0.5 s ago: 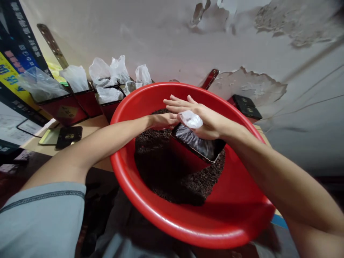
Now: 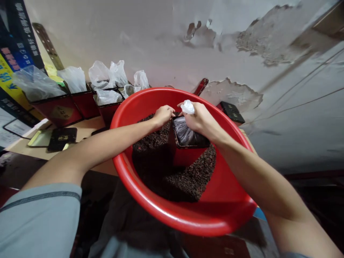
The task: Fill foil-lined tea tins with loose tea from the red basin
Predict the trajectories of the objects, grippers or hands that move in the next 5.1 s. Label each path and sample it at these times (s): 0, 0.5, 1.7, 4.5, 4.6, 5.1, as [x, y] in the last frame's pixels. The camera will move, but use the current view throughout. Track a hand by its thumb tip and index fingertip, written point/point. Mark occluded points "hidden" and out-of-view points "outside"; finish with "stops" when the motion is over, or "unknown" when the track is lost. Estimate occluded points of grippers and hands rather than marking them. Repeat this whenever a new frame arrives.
red tea tin with plastic liner: [189, 142] [189, 148] [196, 141] [186, 145] [191, 143] [197, 146]
black and gold tin lid: [77, 147] [77, 147] [77, 147] [63, 70] [165, 101] [185, 137]
left hand: [172, 110]/[175, 112] [183, 155]/[193, 122] [193, 159]/[193, 153] [61, 90]/[42, 80] [153, 112]/[159, 110] [186, 148]/[191, 144]

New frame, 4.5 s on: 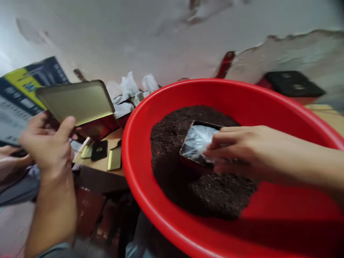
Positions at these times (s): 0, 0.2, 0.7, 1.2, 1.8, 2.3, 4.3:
red tea tin with plastic liner: [200, 150] [206, 148] [217, 150] [220, 152] [215, 152] [212, 150] [206, 145]
black and gold tin lid: [77, 103] [165, 104] [213, 139] [213, 140] [209, 143] [203, 141] [196, 138]
left hand: [76, 120]/[65, 116] [144, 123]/[147, 121] [198, 155]/[205, 150] [189, 157]/[206, 150] [184, 156]/[208, 153] [206, 122]/[211, 110] [193, 157]/[220, 110]
right hand: [216, 163]/[207, 163] [229, 162]/[210, 161] [229, 183]/[213, 158] unknown

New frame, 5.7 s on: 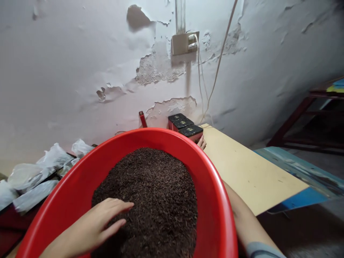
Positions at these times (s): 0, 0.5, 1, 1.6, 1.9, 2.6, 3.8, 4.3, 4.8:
red tea tin with plastic liner: [33, 208] [33, 208] [33, 208] hidden hidden [81, 230] [108, 209] [110, 205] [119, 202]
left hand: [123, 221]/[134, 208] [114, 234]/[128, 214] [19, 229]/[19, 220] unknown

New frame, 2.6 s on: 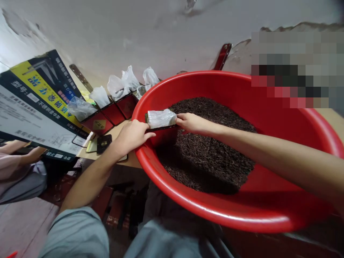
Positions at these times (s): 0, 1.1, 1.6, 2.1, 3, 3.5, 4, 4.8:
red tea tin with plastic liner: [162, 133] [176, 129] [176, 127] [184, 128] [184, 132] [181, 132] [183, 132] [179, 131]
right hand: [173, 121]/[170, 122] [185, 133]/[179, 127] [186, 131]/[184, 130] [192, 129]/[193, 128] [201, 110]/[199, 109] [207, 111]/[208, 112] [198, 131]/[191, 121] [194, 135]/[187, 121]

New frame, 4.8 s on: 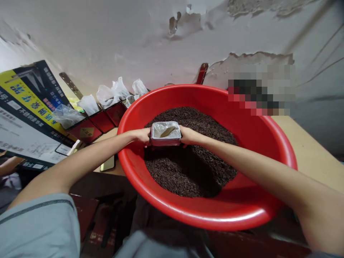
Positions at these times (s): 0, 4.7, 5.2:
red tea tin with plastic liner: [166, 140] [172, 134] [172, 134]

